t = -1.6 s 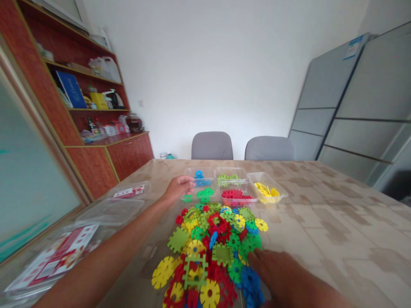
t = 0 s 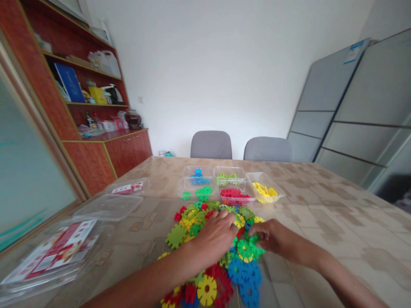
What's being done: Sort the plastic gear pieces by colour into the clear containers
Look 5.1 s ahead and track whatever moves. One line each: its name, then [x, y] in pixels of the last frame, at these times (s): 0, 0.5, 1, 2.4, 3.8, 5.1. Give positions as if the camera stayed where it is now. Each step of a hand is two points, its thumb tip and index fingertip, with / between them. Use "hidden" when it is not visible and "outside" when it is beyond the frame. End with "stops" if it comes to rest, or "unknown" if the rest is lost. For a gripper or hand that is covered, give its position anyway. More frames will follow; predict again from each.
green round gear: [254, 245] [254, 246] [252, 258] [250, 254] [253, 275] [246, 272]
green round gear: hidden [230, 243] [194, 205] [201, 229] [206, 239] [209, 241]
left hand: [233, 240]/[233, 237] [231, 249]/[230, 245] [194, 207]/[191, 209] [198, 242]/[208, 235] [204, 248]/[201, 239] [208, 252]/[207, 243]
right hand: [259, 246]/[251, 246] [263, 249]/[255, 248] [259, 265]/[245, 252] [253, 256]/[249, 256] [260, 283]/[240, 273] [255, 278]/[251, 268]

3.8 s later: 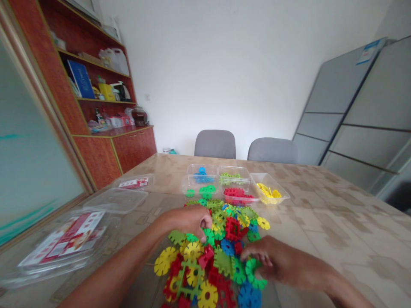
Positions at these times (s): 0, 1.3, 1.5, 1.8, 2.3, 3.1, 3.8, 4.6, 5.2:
green round gear: [255, 273] [248, 270] [248, 266] [248, 254] [237, 221] [205, 190] [205, 190] hidden hidden
green round gear: [209, 236] [212, 238] [208, 231] [209, 216] [191, 177] [192, 191] [192, 191] hidden hidden
left hand: [207, 244]/[204, 235] [210, 248]/[210, 239] [210, 237]/[207, 231] [209, 219]/[196, 212] [196, 176]/[192, 179] [190, 183]/[193, 186] [206, 232]/[217, 220] [211, 236]/[216, 229] [225, 275]/[223, 270]
right hand: [262, 281]/[242, 271] [257, 276]/[254, 267] [252, 268]/[255, 258] [251, 254]/[249, 247] [237, 219]/[242, 219] [226, 198]/[229, 201] [245, 235]/[233, 228] [244, 236]/[236, 237] [244, 233]/[240, 238]

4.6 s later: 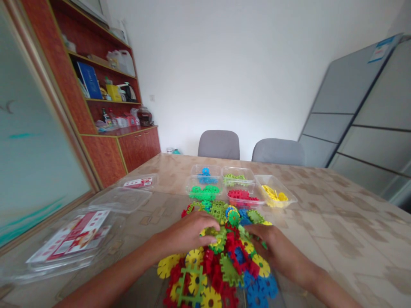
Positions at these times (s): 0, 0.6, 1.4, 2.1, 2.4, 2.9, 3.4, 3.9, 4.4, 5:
bunch of lime green pieces: [231, 270] [231, 270] [241, 272] [239, 280] [239, 284] [239, 270] [236, 251] [234, 248] [232, 252] [232, 256]
lime green lattice piece: [218, 237] hidden hidden [218, 240] [215, 239] [215, 227] [226, 241] [227, 242] [224, 246] [225, 250]
left hand: [215, 239]/[220, 232] [231, 282]/[228, 276] [231, 282]/[228, 277] [217, 246]/[226, 231] [216, 243]/[223, 234] [214, 221]/[216, 223] [222, 234]/[223, 233] [221, 235]/[222, 235] [219, 239]/[221, 239] [220, 242]/[223, 243]
right hand: [249, 241]/[241, 241] [250, 237]/[246, 242] [251, 251]/[247, 256] [253, 303]/[239, 269] [248, 301]/[232, 267] [245, 269]/[249, 264] [243, 245]/[248, 247] [245, 243]/[249, 243] [242, 249]/[246, 248] [241, 252]/[245, 251]

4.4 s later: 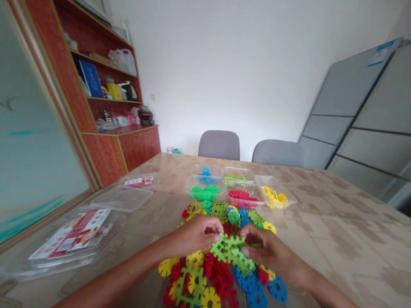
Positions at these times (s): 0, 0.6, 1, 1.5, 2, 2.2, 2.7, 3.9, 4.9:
bunch of lime green pieces: [232, 252] [233, 255] [245, 242] [245, 172] [236, 177] [236, 177] [235, 180] [232, 180] [236, 180]
lime green lattice piece: [225, 246] [226, 249] [241, 234] hidden hidden hidden hidden hidden hidden
left hand: [219, 238]/[221, 239] [221, 241]/[223, 242] [220, 224]/[221, 221] [216, 221]/[216, 218] [215, 216]/[214, 217] [216, 219]/[215, 219] [215, 219]/[214, 218] [214, 221]/[214, 221] [215, 221]/[214, 222]
right hand: [242, 248]/[246, 247] [242, 251]/[246, 250] [247, 234]/[249, 232] [247, 166]/[245, 170] [239, 167]/[240, 165] [237, 170]/[238, 169] [233, 176]/[232, 173] [229, 177]/[229, 174] [235, 176]/[234, 174]

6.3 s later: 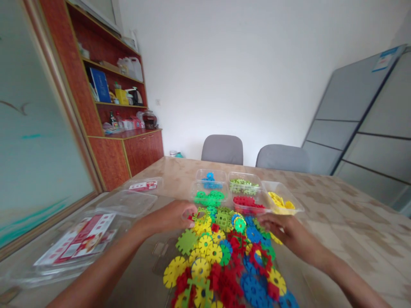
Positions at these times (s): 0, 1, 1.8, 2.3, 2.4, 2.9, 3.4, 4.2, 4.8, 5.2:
bunch of red pieces: [236, 244] [236, 244] [236, 244] [236, 244] [240, 250] [243, 251] [248, 251] [243, 262] [251, 258] [257, 258]
small red gear: [215, 228] [215, 228] [215, 228] [214, 235] [217, 238] [214, 242] [212, 247] hidden hidden [209, 241]
left hand: [194, 225]/[198, 218] outside/[224, 276] [216, 243]/[225, 233] [217, 240]/[220, 243] [220, 245]/[225, 245] [217, 253]/[219, 255] [215, 259]/[215, 255] [222, 269]/[225, 258] [221, 272]/[227, 271] outside
right hand: [265, 223]/[257, 227] [261, 280]/[250, 256] [242, 251]/[241, 241] [246, 265]/[243, 249] [247, 265]/[245, 250] [244, 247]/[253, 245] [255, 247]/[256, 246] [250, 291]/[238, 255] [253, 262]/[249, 258] [259, 259]/[260, 260]

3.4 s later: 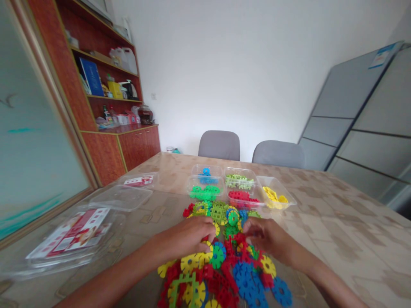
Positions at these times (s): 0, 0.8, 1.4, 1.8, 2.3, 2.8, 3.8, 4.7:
bunch of red pieces: [241, 242] [236, 252] [243, 248] [249, 248] [247, 250] [234, 243] [249, 203] [244, 198]
left hand: [209, 250]/[209, 246] [215, 259]/[219, 249] [214, 262]/[220, 261] outside outside [232, 260]/[239, 219] [223, 230]/[229, 200] [217, 224]/[228, 206]
right hand: [247, 239]/[249, 237] [242, 279]/[231, 246] [245, 252]/[242, 248] [251, 249]/[252, 250] [249, 242]/[246, 244] [236, 236]/[229, 231] [255, 203]/[254, 201] [248, 195]/[252, 196]

